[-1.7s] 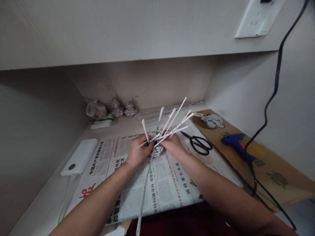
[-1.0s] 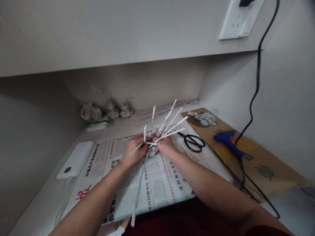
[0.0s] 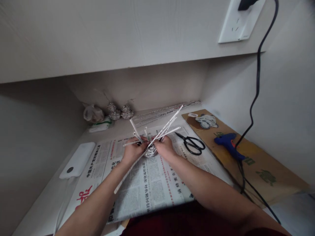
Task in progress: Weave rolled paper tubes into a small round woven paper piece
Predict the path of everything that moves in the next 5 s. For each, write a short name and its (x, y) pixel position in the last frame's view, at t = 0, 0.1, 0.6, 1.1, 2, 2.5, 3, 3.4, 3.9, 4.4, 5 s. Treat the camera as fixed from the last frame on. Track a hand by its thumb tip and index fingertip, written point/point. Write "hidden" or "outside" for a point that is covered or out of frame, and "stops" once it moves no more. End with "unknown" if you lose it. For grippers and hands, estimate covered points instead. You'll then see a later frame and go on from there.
left hand: (147, 142)/(147, 142) (147, 142)/(148, 142) (145, 141)/(145, 140) (146, 141)/(145, 141) (148, 145)/(151, 147) (147, 144)/(151, 146) (147, 143)/(149, 138) (145, 144)/(147, 145) (147, 144)/(148, 145) (147, 144)/(148, 146) (148, 142)/(148, 140)

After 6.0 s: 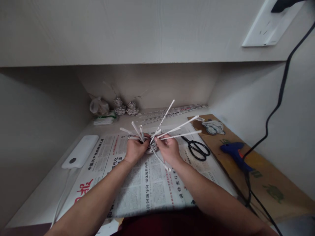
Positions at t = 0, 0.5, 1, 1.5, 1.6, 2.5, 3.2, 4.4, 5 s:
left hand: (149, 139)/(151, 138) (150, 142)/(153, 142) (153, 144)/(156, 146) (154, 145)/(157, 146) (154, 146)/(158, 147) (150, 143)/(153, 138) (150, 143)/(152, 143) (153, 143)/(153, 143) (154, 142)/(153, 137)
right hand: (155, 138)/(155, 140) (158, 137)/(158, 137) (160, 133)/(163, 137) (159, 134)/(160, 137) (159, 134)/(160, 137) (155, 138)/(155, 139) (155, 141)/(154, 141) (155, 143)/(157, 142) (158, 139)/(159, 140)

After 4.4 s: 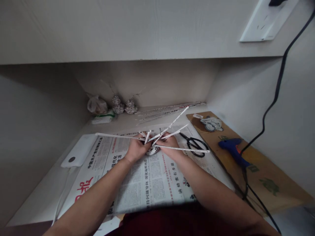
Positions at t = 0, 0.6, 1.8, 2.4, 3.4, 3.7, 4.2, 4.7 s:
left hand: (152, 141)/(152, 141) (152, 140)/(152, 135) (149, 138)/(152, 138) (150, 142)/(154, 141) (151, 145)/(157, 146) (150, 142)/(152, 137) (150, 143)/(153, 136) (151, 143)/(150, 138)
right hand: (154, 140)/(156, 140) (157, 137)/(158, 138) (155, 135)/(157, 138) (156, 136)/(159, 133) (154, 134)/(157, 135) (152, 136)/(155, 134) (148, 148)/(152, 138) (152, 144)/(153, 139)

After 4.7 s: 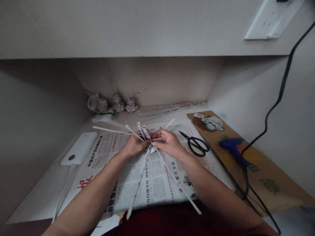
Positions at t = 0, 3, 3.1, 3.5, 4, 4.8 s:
left hand: (151, 142)/(151, 137) (153, 146)/(156, 145) (153, 147)/(156, 146) (153, 153)/(155, 150) (156, 148)/(158, 146) (156, 155)/(158, 147)

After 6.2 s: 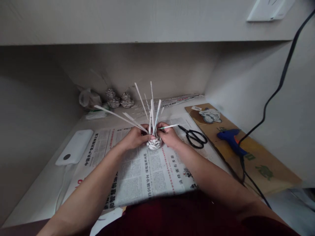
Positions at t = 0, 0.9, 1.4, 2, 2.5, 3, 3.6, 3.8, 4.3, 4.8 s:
left hand: (156, 138)/(153, 136) (155, 132)/(154, 131) (153, 131)/(153, 131) (156, 138)/(155, 135) (154, 138)/(155, 137) (154, 140)/(156, 137) (155, 137)/(155, 136) (154, 131)/(153, 131) (154, 131)/(152, 127) (151, 126)/(148, 130)

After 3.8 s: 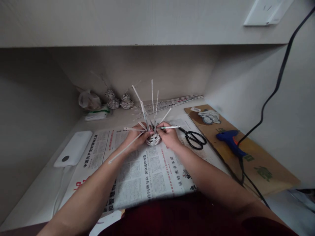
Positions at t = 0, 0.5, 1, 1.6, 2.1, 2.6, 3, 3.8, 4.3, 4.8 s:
left hand: (154, 132)/(153, 133) (153, 132)/(151, 128) (150, 127)/(148, 131) (150, 130)/(149, 131) (150, 129)/(147, 131) (150, 132)/(150, 130) (152, 134)/(152, 131) (147, 128)/(147, 128) (149, 131)/(149, 129) (150, 132)/(149, 132)
right hand: (156, 129)/(157, 129) (156, 130)/(156, 130) (154, 130)/(155, 131) (153, 131)/(155, 132) (155, 133)/(155, 133) (157, 133)/(153, 130) (157, 133)/(153, 132) (163, 123)/(165, 121) (153, 133)/(151, 132) (154, 134)/(153, 133)

